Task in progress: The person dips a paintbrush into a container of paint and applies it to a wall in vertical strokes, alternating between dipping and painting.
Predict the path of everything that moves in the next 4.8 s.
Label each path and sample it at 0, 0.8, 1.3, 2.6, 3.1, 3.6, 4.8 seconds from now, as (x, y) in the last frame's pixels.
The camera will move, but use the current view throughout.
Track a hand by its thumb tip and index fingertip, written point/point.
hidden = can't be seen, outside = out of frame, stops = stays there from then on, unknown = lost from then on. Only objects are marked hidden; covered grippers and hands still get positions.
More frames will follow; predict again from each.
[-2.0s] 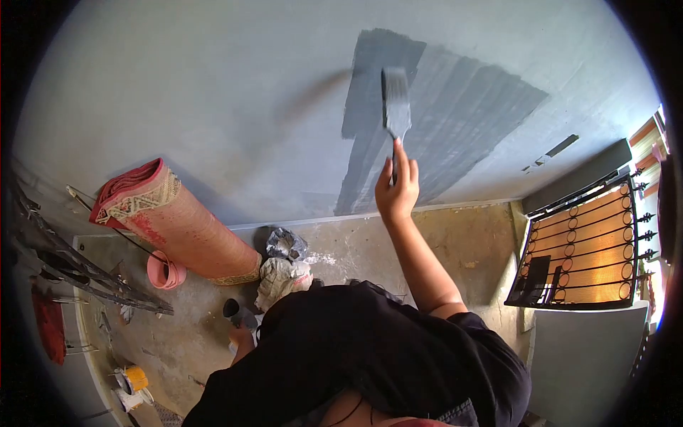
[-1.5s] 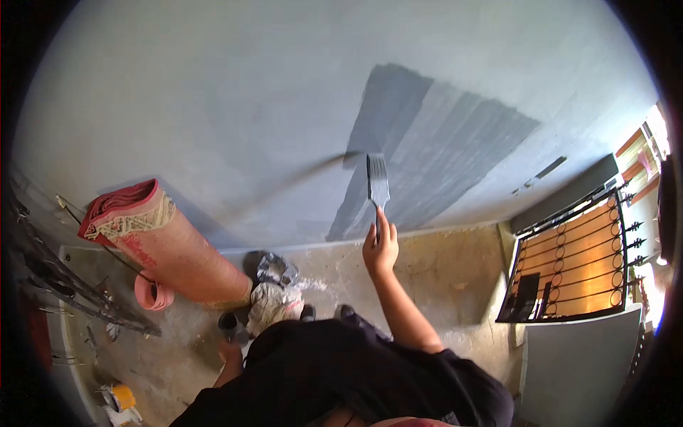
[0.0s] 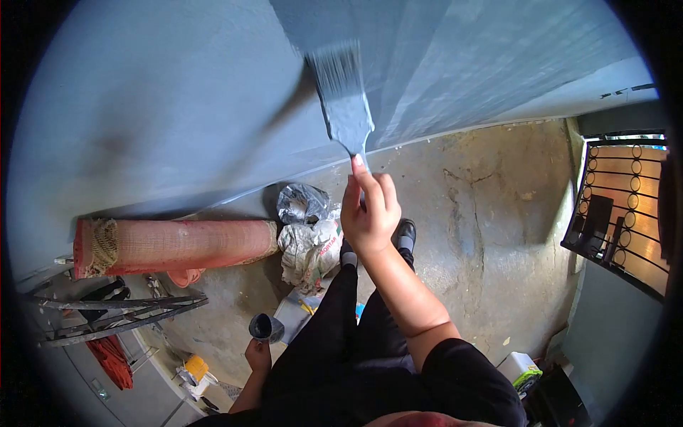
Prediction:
wide paintbrush with gray paint: (348, 123) (351, 143) (351, 146) (350, 150) (356, 159) (359, 169) (356, 156)
right hand: (354, 179)/(355, 159) (356, 205)/(358, 191) (353, 205)/(358, 193) (353, 191)/(357, 174) (358, 199)/(361, 184) (362, 208)/(365, 195) (359, 194)/(362, 180)

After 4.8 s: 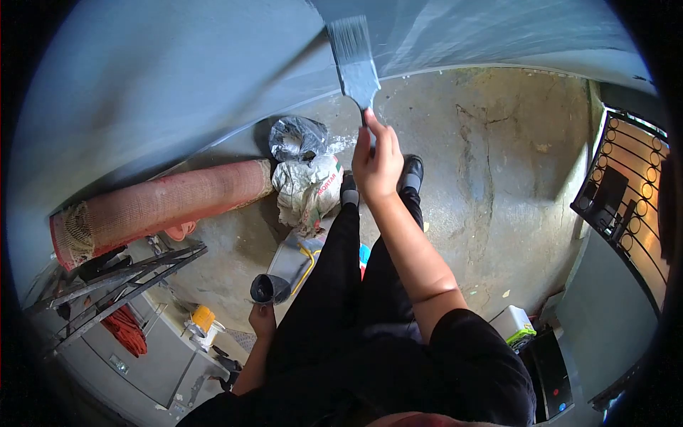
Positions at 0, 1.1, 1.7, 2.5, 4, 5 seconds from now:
wide paintbrush with gray paint: (360, 81) (366, 81) (359, 59) (384, 142) (279, 399) (368, 294)
dark paint cup with handle: (269, 289) (269, 289) (269, 290) (271, 292) (300, 286) (387, 320)
left hand: (270, 301)/(265, 298) (270, 300)/(266, 300) (271, 302)/(268, 303) (276, 303)/(273, 306) (279, 302)/(265, 280) (407, 345)/(387, 336)
right hand: (364, 131)/(367, 113) (366, 134)/(374, 119) (364, 124)/(371, 101) (400, 187)/(400, 172) (337, 425)/(325, 422) (514, 381)/(523, 360)

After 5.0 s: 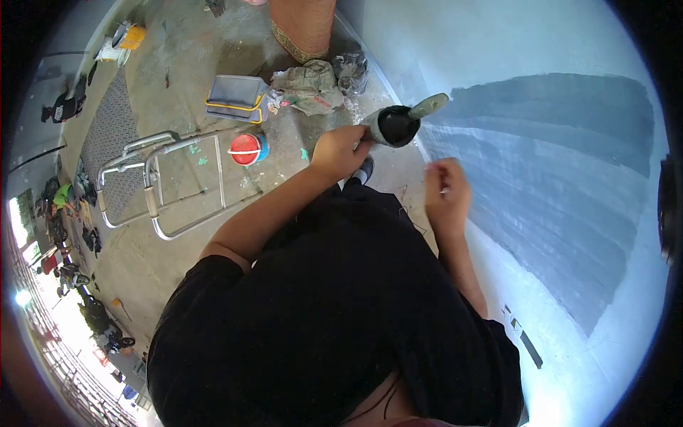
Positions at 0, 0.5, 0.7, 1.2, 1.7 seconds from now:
wide paintbrush with gray paint: (416, 112) (450, 145) (459, 161) (455, 141) (388, 34)
dark paint cup with handle: (392, 126) (419, 150) (427, 158) (431, 147) (372, 62)
left hand: (368, 146)/(367, 134) (399, 168)/(403, 148) (410, 174)/(416, 158) (410, 161)/(411, 152) (366, 89)/(346, 94)
right hand: (433, 167)/(446, 156) (406, 163)/(401, 167) (420, 166)/(409, 166) (415, 156)/(414, 152) (464, 239)/(461, 176)

